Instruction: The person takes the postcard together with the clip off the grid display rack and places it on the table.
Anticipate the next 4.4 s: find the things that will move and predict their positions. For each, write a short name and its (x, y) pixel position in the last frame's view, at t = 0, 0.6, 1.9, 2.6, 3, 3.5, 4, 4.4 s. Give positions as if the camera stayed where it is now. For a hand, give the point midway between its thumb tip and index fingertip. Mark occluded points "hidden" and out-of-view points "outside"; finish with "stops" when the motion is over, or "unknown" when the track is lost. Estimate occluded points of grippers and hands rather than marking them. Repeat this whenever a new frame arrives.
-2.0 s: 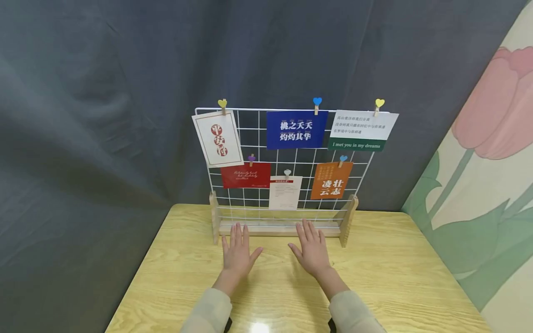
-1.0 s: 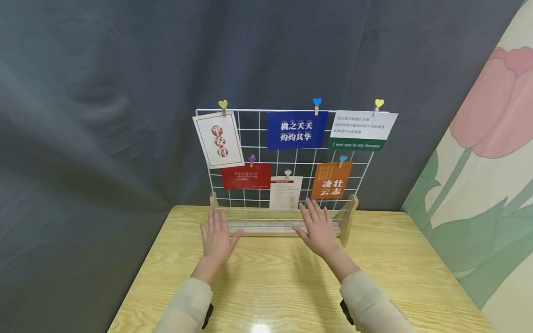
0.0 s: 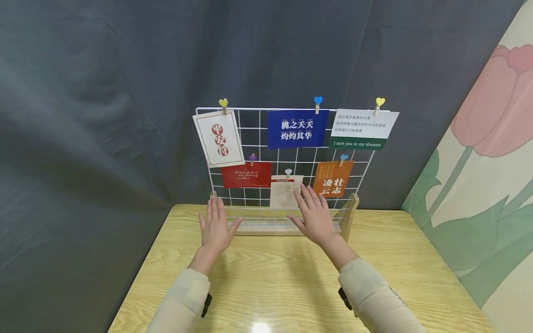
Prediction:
left hand: (236, 207) (236, 200) (226, 174) (218, 162) (217, 155) (216, 151) (212, 146) (211, 143)
right hand: (298, 204) (297, 197) (279, 171) (260, 148) (255, 131) (245, 115) (230, 102) (231, 100)

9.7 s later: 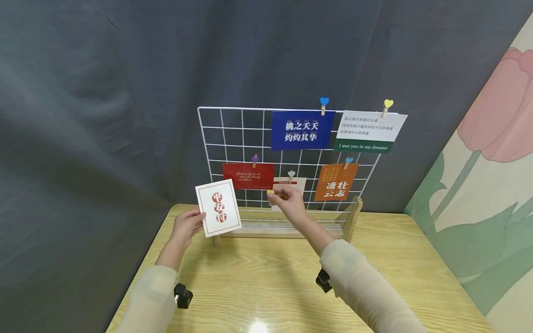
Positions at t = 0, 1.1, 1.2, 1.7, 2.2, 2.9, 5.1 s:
white postcard with red Chinese characters: (218, 207) (215, 232) (214, 233) (210, 240) (205, 243) (197, 246) (197, 256)
yellow heart clip: (271, 194) (293, 228) (296, 230) (315, 243) (338, 257) (369, 272) (405, 316)
left hand: (210, 213) (207, 233) (207, 235) (200, 242) (195, 245) (188, 247) (185, 255)
right hand: (274, 194) (296, 228) (299, 231) (320, 243) (342, 253) (375, 272) (414, 318)

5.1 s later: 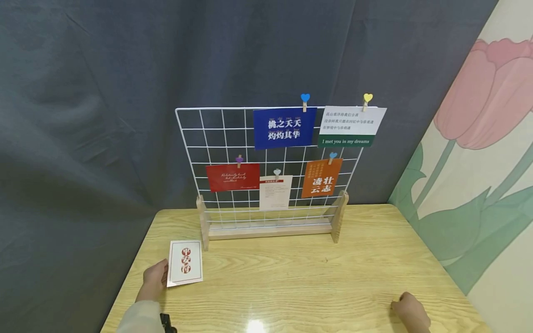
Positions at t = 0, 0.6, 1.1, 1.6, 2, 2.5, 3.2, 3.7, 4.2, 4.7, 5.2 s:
left hand: (173, 262) (166, 260) (169, 252) (177, 239) (182, 227) (193, 215) (201, 202) (208, 193) (215, 182) (224, 171) (232, 161)
right hand: (402, 305) (405, 295) (411, 283) (410, 263) (403, 243) (394, 224) (387, 207) (384, 196) (382, 183) (374, 170) (365, 153)

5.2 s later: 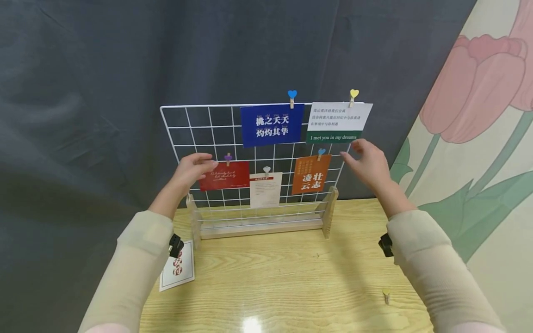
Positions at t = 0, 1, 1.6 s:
left hand: (221, 160) (240, 143) (250, 136)
right hand: (353, 149) (332, 116) (320, 98)

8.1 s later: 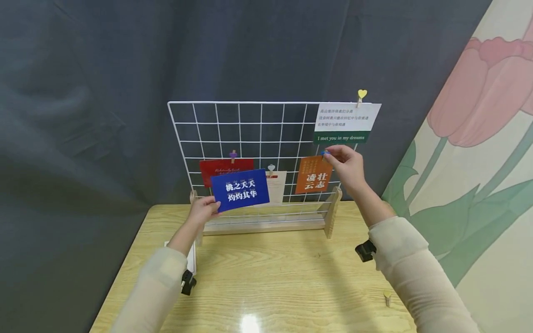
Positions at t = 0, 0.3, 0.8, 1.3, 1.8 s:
blue postcard with white Chinese characters: hidden (237, 197) (226, 213) (219, 226) (213, 239)
blue heart clip: hidden (326, 169) (337, 191) (345, 213) (355, 231)

